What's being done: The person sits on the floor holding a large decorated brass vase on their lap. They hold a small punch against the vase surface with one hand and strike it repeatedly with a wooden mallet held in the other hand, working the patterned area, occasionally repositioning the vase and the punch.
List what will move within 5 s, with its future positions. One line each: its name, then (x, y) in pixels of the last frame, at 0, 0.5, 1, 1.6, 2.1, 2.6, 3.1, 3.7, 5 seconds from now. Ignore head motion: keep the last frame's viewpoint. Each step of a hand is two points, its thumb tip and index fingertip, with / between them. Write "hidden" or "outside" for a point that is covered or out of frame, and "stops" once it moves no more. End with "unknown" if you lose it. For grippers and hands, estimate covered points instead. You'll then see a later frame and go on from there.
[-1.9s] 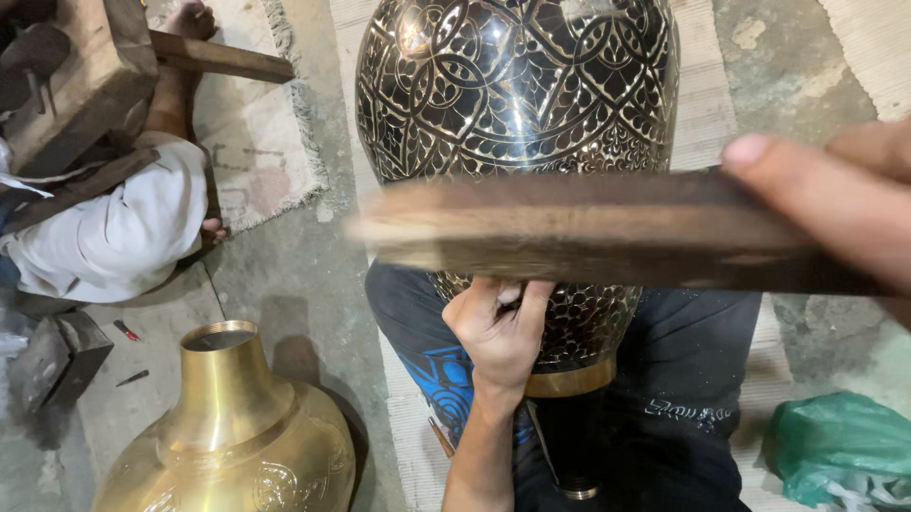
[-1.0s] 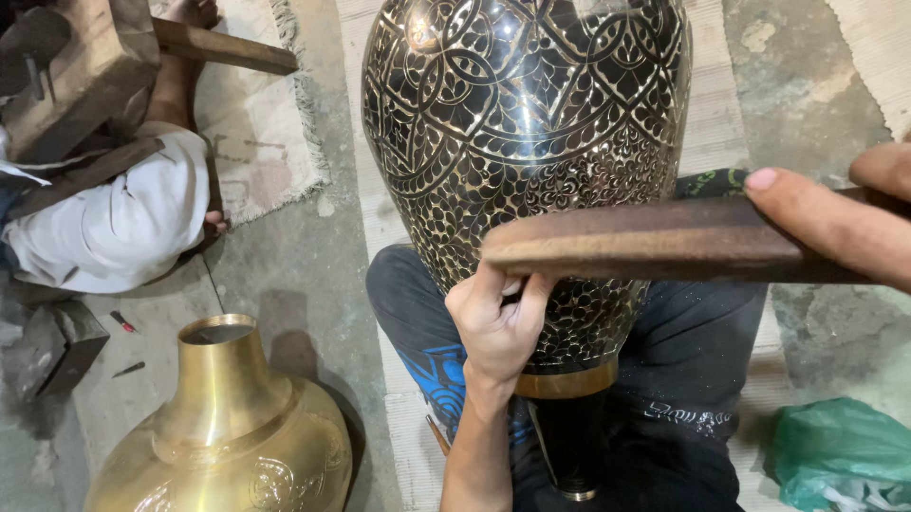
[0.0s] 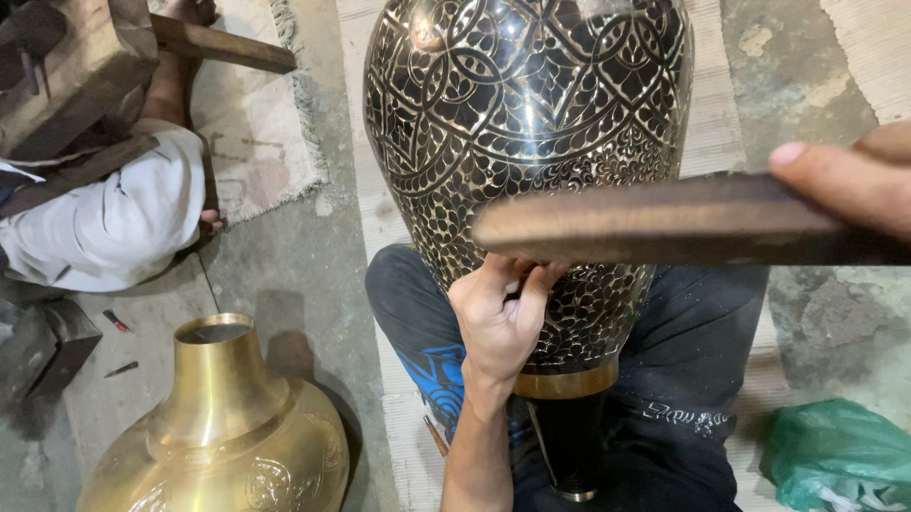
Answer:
wooden mallet stick: (683, 225) (696, 224) (704, 234) (700, 219) (723, 197) (695, 215) (696, 222) (704, 219) (752, 206)
small orange-handled punch: hidden hidden hidden (522, 257) (532, 243) hidden hidden hidden (566, 217)
left hand: (545, 261)/(539, 239) (546, 260)/(542, 238) (548, 263)/(548, 234) (550, 260)/(546, 235) (555, 257)/(544, 226) (557, 252)/(544, 238) (548, 253)/(545, 238) (550, 250)/(545, 230) (568, 245)/(578, 182)
right hand: (837, 225)/(784, 181) (828, 221)/(780, 181) (823, 211)/(782, 171) (822, 199)/(788, 164) (827, 199)/(796, 168) (823, 205)/(798, 179) (823, 203)/(799, 175) (824, 208)/(800, 176) (822, 244)/(801, 202)

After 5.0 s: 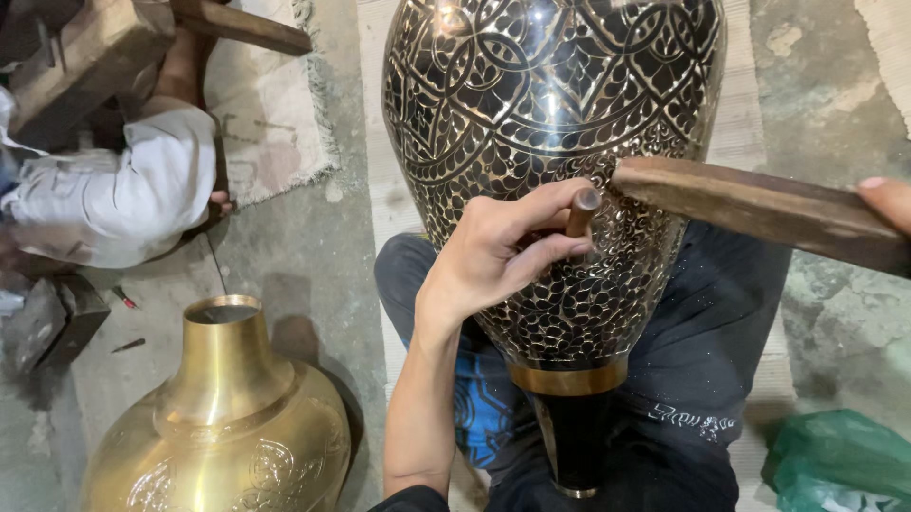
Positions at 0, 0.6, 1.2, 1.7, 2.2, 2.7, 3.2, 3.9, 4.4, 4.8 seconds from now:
wooden mallet stick: (769, 210) (782, 201) (781, 224) (843, 193) (775, 228) (772, 238) (769, 245) (765, 255) (890, 327) (822, 274)
small orange-handled punch: (581, 213) (599, 211) (607, 222) (610, 218) (608, 219) (606, 221) (612, 217) (629, 222) (638, 229) (635, 231)
left hand: (580, 242)/(595, 178) (602, 241)/(615, 198) (602, 251)/(622, 208) (605, 253)/(628, 203) (609, 249)/(631, 195) (605, 249)/(631, 194) (605, 248)/(635, 194) (619, 259)/(659, 205) (619, 259)/(663, 216) (618, 267)/(660, 218)
right hand: (838, 253)/(819, 209) (845, 265)/(829, 217) (840, 290)/(833, 240) (841, 293)/(834, 240) (839, 304)/(836, 249) (838, 301)/(838, 244) (842, 311)/(843, 250) (791, 323)/(812, 257) (812, 320)/(773, 315) (833, 339)/(851, 288)

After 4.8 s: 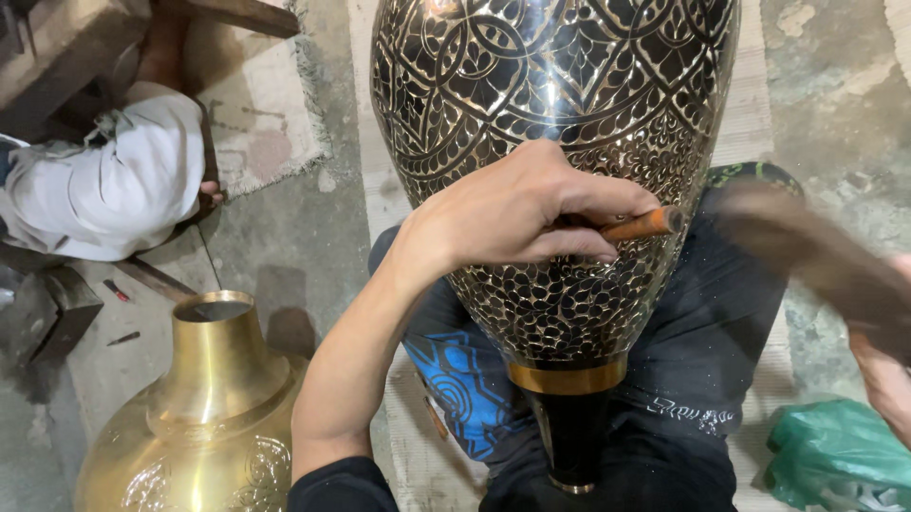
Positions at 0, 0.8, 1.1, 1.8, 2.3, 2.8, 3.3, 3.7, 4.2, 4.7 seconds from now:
wooden mallet stick: (826, 263) (792, 273) (863, 275) (794, 265) (905, 316) hidden hidden hidden (794, 251) (907, 321)
small orange-handled punch: (638, 226) (636, 230) (637, 227) (646, 221) (672, 213) (687, 210) (688, 210) (684, 211) (689, 207) (685, 227)
left hand: (619, 263)/(664, 213) (616, 265)/(651, 218) (618, 264)/(659, 215) (625, 255)/(670, 205) (651, 248)/(695, 201) (668, 244)/(705, 194) (673, 246)/(711, 200) (662, 248)/(708, 197) (655, 244)/(709, 198) (649, 256)/(710, 211)
right hand: (834, 329)/(854, 277) (816, 321)/(825, 287) (838, 326)/(853, 269) (824, 309)/(823, 285) (848, 295)/(865, 298) (861, 308)/(882, 303) (866, 315)/(887, 298) (862, 321)/(886, 294) (810, 321)/(835, 275) (854, 344)/(870, 334)

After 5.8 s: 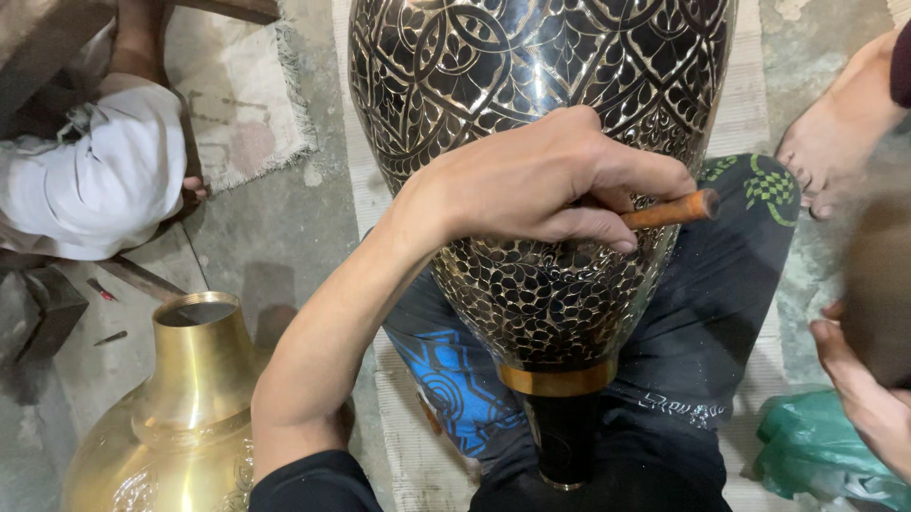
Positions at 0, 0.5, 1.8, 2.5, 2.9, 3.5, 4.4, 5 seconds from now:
wooden mallet stick: (878, 292) (811, 269) (867, 305) (792, 276) (763, 221) (872, 70) (721, 171) (722, 174)
small orange-handled punch: (666, 212) (668, 211) (677, 209) (659, 204) (551, 179) (549, 183) (557, 195) (557, 198)
left hand: (636, 252)/(683, 195) (636, 249)/(667, 200) (650, 246)/(701, 198) (640, 242)/(696, 193) (575, 204)/(555, 147) (566, 201)/(548, 152) (564, 206)/(557, 145) (567, 204)/(566, 152)
right hand: (824, 350)/(852, 295) (825, 332)/(835, 306) (832, 329)/(841, 294) (823, 348)/(845, 278) (812, 291)/(821, 217) (793, 157)/(805, 71) (818, 179)/(833, 102) (821, 174)/(835, 99)

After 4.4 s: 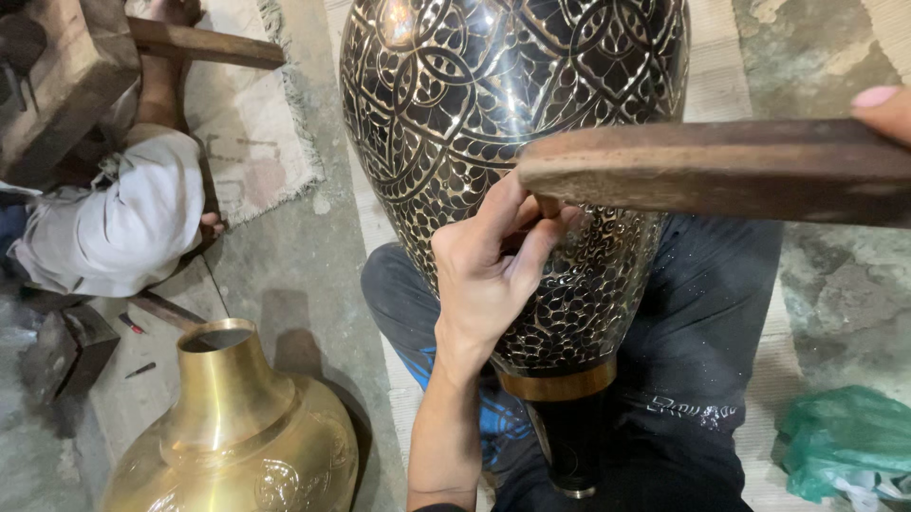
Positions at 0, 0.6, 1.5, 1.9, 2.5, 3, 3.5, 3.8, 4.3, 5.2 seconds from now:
wooden mallet stick: (719, 171) (719, 174) (735, 129) (669, 130) (699, 118) (744, 212) (758, 233) (776, 249) (840, 233) (841, 243)
small orange-handled punch: (547, 205) (547, 208) (505, 203) (501, 213) (491, 207) (586, 193) (613, 206) (620, 205) (616, 233) (631, 233)
left hand: (555, 214)/(542, 158) (558, 212)/(551, 164) (544, 205)/(507, 174) (542, 212)/(514, 199) (537, 205)/(508, 185) (589, 231)/(608, 158) (605, 244)/(637, 187) (618, 238)/(654, 181) (603, 272)/(635, 214) (617, 269)/(653, 212)
right hand: (816, 171)/(822, 96) (819, 166)/(824, 92) (815, 147)/(817, 76) (797, 130)/(796, 59) (809, 136)/(809, 70) (800, 277)/(809, 216) (822, 300)/(834, 245) (824, 306)/(838, 250) (814, 320)/(820, 258) (836, 267)/(850, 251)

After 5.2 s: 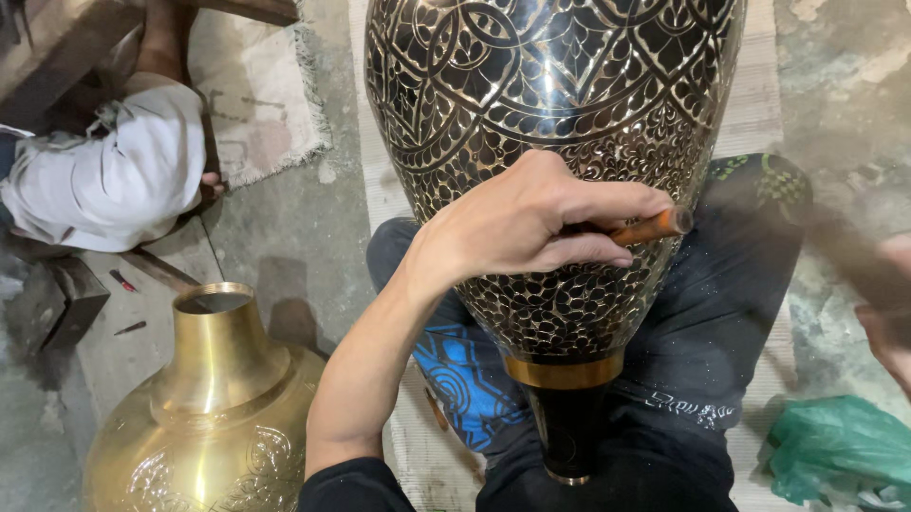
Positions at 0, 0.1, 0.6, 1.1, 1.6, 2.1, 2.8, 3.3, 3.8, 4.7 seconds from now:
wooden mallet stick: (847, 256) (833, 247) (862, 259) (852, 259) (798, 262) (805, 252) (810, 249) (813, 248) (740, 219) (700, 223)
small orange-handled punch: (649, 228) (647, 228) (649, 229) (646, 230) (641, 227) (638, 212) (640, 220) (581, 193) (544, 225) hidden
left hand: (631, 263)/(675, 208) (628, 263)/(669, 211) (630, 263)/(670, 209) (620, 263)/(665, 213) (620, 257)/(666, 204) (624, 252)/(667, 193) (623, 258)/(657, 215) (591, 220)/(603, 183) (572, 232)/(551, 203) (563, 238)/(549, 212)
right hand: (839, 279)/(854, 265) (839, 277)/(856, 267) (837, 280)/(853, 270) (827, 283)/(823, 284) (836, 303)/(821, 295) (835, 311)/(829, 287) (831, 332)/(839, 284) (826, 324)/(833, 256) (825, 242)/(830, 171) (802, 192)/(822, 119)

